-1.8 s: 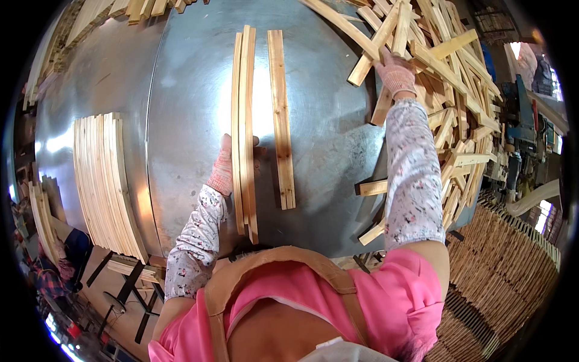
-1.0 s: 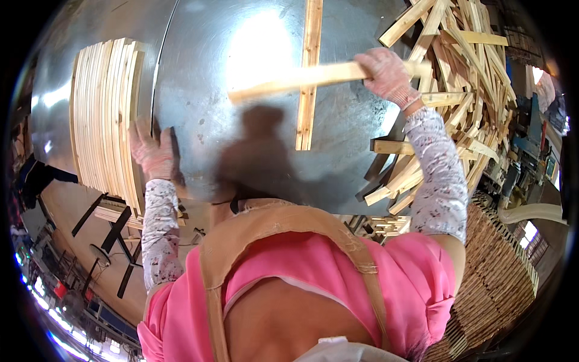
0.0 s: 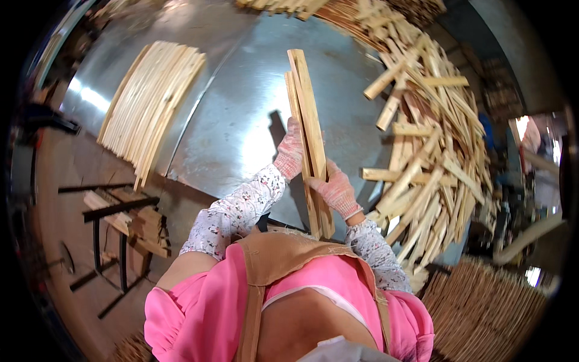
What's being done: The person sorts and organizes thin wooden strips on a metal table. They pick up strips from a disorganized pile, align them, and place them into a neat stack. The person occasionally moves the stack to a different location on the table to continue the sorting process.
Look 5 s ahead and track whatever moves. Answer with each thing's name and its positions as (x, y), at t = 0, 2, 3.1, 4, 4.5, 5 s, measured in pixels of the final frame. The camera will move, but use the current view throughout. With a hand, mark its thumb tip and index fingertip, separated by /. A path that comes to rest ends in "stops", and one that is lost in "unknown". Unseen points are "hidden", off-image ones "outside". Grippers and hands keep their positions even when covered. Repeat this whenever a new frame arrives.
small bunch of wooden strips: hidden (403, 158) (247, 129) (224, 109) (215, 130) (226, 113)
flat wooden strip: hidden hidden (280, 141) (286, 138) (223, 132) (232, 117)
yellowish knotty wooden strip: hidden hidden (300, 112) (300, 112) (300, 112) (273, 124)
pair of pale wooden strips: hidden (418, 227) (329, 105) hidden hidden hidden
left hand: (287, 116)/(313, 124) (396, 176)/(387, 155) (240, 145)/(247, 147) (220, 155)/(206, 124) (206, 135)/(209, 133) (229, 149)/(214, 124)
right hand: (308, 179)/(320, 162) (422, 234)/(417, 227) (345, 141)/(353, 126) (281, 144)/(295, 132) (251, 125)/(263, 116) (271, 144)/(267, 140)

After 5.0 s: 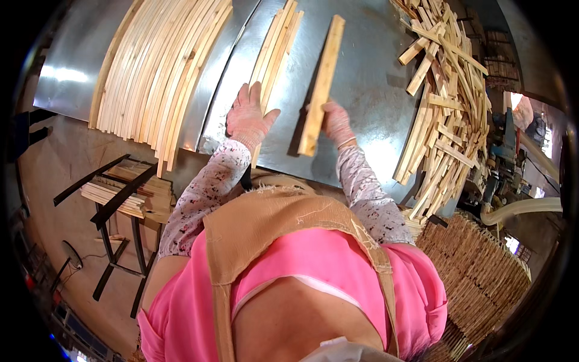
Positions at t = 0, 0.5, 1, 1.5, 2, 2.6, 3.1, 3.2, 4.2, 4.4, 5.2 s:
small bunch of wooden strips: (271, 72) (208, 75) hidden hidden hidden hidden hidden hidden hidden hidden hidden
yellowish knotty wooden strip: (322, 86) (222, 80) hidden hidden hidden hidden hidden hidden hidden hidden hidden
flat wooden strip: hidden hidden (413, 128) (395, 120) (330, 102) (326, 91) (316, 70) (314, 69) hidden hidden hidden
bunch of flat wooden strips: hidden hidden (423, 138) (395, 129) (346, 112) (343, 109) (335, 98) (339, 96) (337, 24) stops
tan wooden strip: hidden hidden hidden (421, 150) (407, 149) (351, 108) hidden hidden hidden hidden hidden
long curved wooden strip: hidden hidden hidden hidden hidden hidden hidden hidden (448, 41) (447, 39) (365, 92)
pair of wooden strips: hidden hidden hidden hidden hidden hidden hidden hidden (397, 44) (397, 50) (365, 100)
left hand: (277, 113)/(254, 84) (214, 127)/(196, 110) (295, 119)/(288, 93) (380, 145)/(365, 125) (333, 138)/(327, 137) (342, 113)/(340, 105) (292, 122)/(284, 99) (293, 123)/(283, 101) (405, 31)/(406, 15) (410, 39)/(407, 28) (342, 148)/(326, 125)
right hand: (318, 106)/(309, 100) (214, 138)/(221, 123) (408, 153)/(416, 159) (373, 146)/(381, 146) (403, 155)/(411, 148) (359, 80)/(348, 75) (330, 85)/(344, 77) (331, 81)/(348, 76) (399, 41)/(397, 43) (398, 47)/(396, 47) (361, 91)/(367, 92)

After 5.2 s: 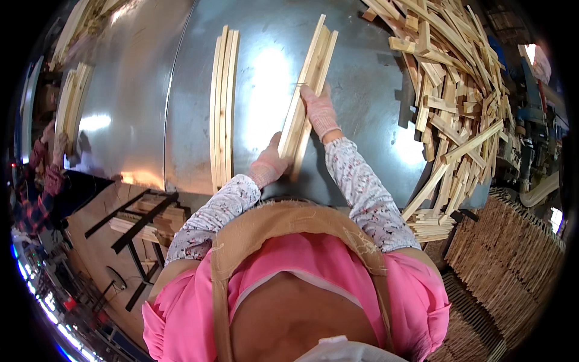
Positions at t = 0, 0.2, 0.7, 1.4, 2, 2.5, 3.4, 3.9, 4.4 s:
bunch of flat wooden strips: (223, 109) (223, 109) (227, 119) (229, 129) (213, 112) stops
long curved wooden strip: (301, 91) (297, 107) (224, 119) hidden hidden hidden hidden hidden hidden
pair of wooden strips: (314, 98) (306, 106) (271, 109) (242, 128) hidden hidden hidden hidden hidden
pale wooden strips: hidden hidden hidden hidden (476, 141) (439, 167) (332, 121) (285, 115) (240, 122)
pair of tan wooden strips: hidden hidden hidden hidden (428, 106) (448, 97) (295, 111) (274, 117) (229, 120)
left hand: (295, 160)/(280, 138) (301, 170)/(281, 141) (229, 129)/(222, 113) (205, 132)/(203, 121) (373, 133)/(374, 115) (436, 134)/(446, 106) (308, 141)/(312, 135) (277, 160)/(270, 152) (219, 138)/(195, 131)
right hand: (303, 90)/(322, 87) (288, 101)/(305, 89) (270, 95)/(268, 97) (244, 123)/(250, 121) (451, 153)/(461, 160) (411, 195)/(429, 194) (336, 154)/(334, 134) (277, 155)/(290, 125) (283, 146)/(282, 132)

